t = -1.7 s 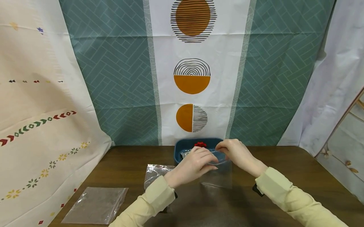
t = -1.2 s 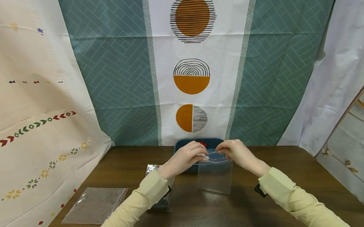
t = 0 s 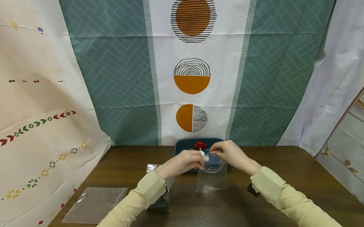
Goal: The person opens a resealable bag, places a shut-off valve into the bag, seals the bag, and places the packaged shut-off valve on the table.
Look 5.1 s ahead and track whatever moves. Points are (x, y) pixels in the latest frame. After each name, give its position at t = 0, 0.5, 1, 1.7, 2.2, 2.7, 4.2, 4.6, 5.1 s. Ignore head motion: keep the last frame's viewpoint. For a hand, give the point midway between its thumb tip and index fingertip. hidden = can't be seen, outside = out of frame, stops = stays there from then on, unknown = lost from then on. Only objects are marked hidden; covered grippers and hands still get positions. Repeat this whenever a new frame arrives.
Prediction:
clear resealable plastic bag: (212, 175) (210, 175) (208, 176) (205, 176) (205, 177) (204, 177) stops
white shut-off valve with red handwheel: (201, 152) (201, 152) (201, 152) (201, 152) (201, 152) (202, 152) (203, 154) (204, 153) (207, 147)
left hand: (201, 169) (200, 169) (197, 168) (193, 169) (192, 169) (191, 171) stops
right hand: (209, 155) (205, 156) (206, 149) (205, 144) (203, 144) (201, 146) (200, 146) (200, 149) (205, 142)

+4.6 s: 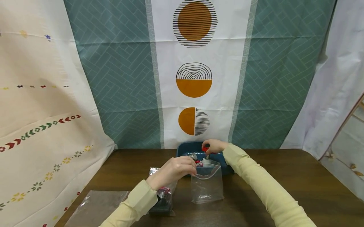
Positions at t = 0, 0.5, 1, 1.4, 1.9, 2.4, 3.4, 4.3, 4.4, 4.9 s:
white shut-off valve with red handwheel: (206, 156) (211, 150) (213, 144) (215, 139) (214, 140) (213, 145) (215, 164) (215, 175) (216, 176) (214, 183)
left hand: (194, 175) (195, 175) (197, 173) (198, 172) (198, 171) (199, 170) (201, 172) (203, 173) stops
right hand: (203, 152) (207, 145) (210, 139) (213, 133) (214, 132) (215, 135) (211, 158) (211, 172) (211, 173) (209, 179)

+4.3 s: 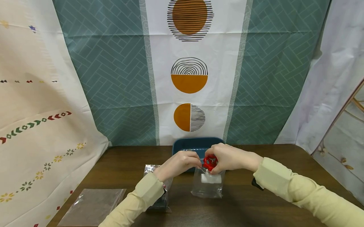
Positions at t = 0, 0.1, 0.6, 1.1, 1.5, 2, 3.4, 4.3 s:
clear resealable plastic bag: (208, 180) (208, 181) (205, 185) (203, 188) (204, 188) (204, 187) (209, 178) (209, 177)
white shut-off valve with red handwheel: (211, 172) (212, 173) (209, 179) (207, 184) (207, 184) (206, 185) (210, 183) (209, 183)
right hand: (206, 169) (207, 170) (205, 175) (203, 180) (209, 175) (216, 178) (224, 162) (218, 157)

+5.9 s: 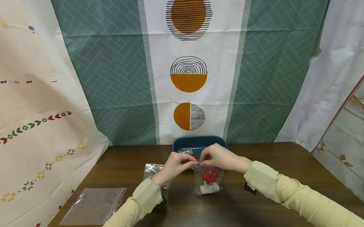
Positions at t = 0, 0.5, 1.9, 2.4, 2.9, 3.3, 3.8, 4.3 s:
right hand: (200, 166) (200, 165) (203, 165) (206, 165) (208, 163) (210, 165) (211, 164) (214, 165)

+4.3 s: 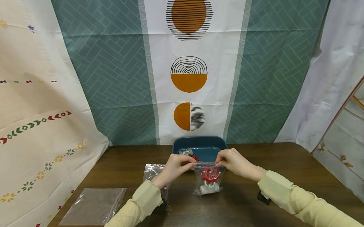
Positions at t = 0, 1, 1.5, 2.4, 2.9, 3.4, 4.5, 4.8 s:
clear resealable plastic bag: (209, 178) (209, 178) (209, 178) (209, 178) (209, 177) (213, 180) (240, 178) (245, 180)
white shut-off valve with red handwheel: (210, 181) (210, 181) (210, 180) (210, 180) (210, 181) (213, 184) (242, 186) (246, 189)
left hand: (195, 165) (195, 165) (198, 167) (198, 167) (197, 167) (198, 167) (142, 173) (125, 184)
right hand: (214, 166) (220, 165) (218, 165) (213, 167) (210, 166) (212, 166) (239, 166) (243, 168)

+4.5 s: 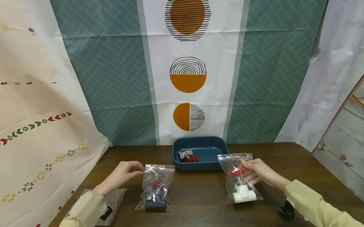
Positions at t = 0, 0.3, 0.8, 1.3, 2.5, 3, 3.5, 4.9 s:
clear resealable plastic bag: (239, 178) (244, 180) (246, 182) (247, 184) stops
white shut-off valve with red handwheel: (242, 186) (246, 189) stops
clear resealable plastic bag: (98, 207) (98, 207) (98, 207) (95, 208) (93, 202) (101, 186) (115, 174) (149, 163)
left hand: (141, 173) (125, 185) (118, 191) (117, 195) (112, 186) (110, 168) (125, 157) (155, 147)
right hand: (238, 166) (242, 168) (244, 171) (244, 173) (243, 173) (243, 175) (243, 175) (252, 169)

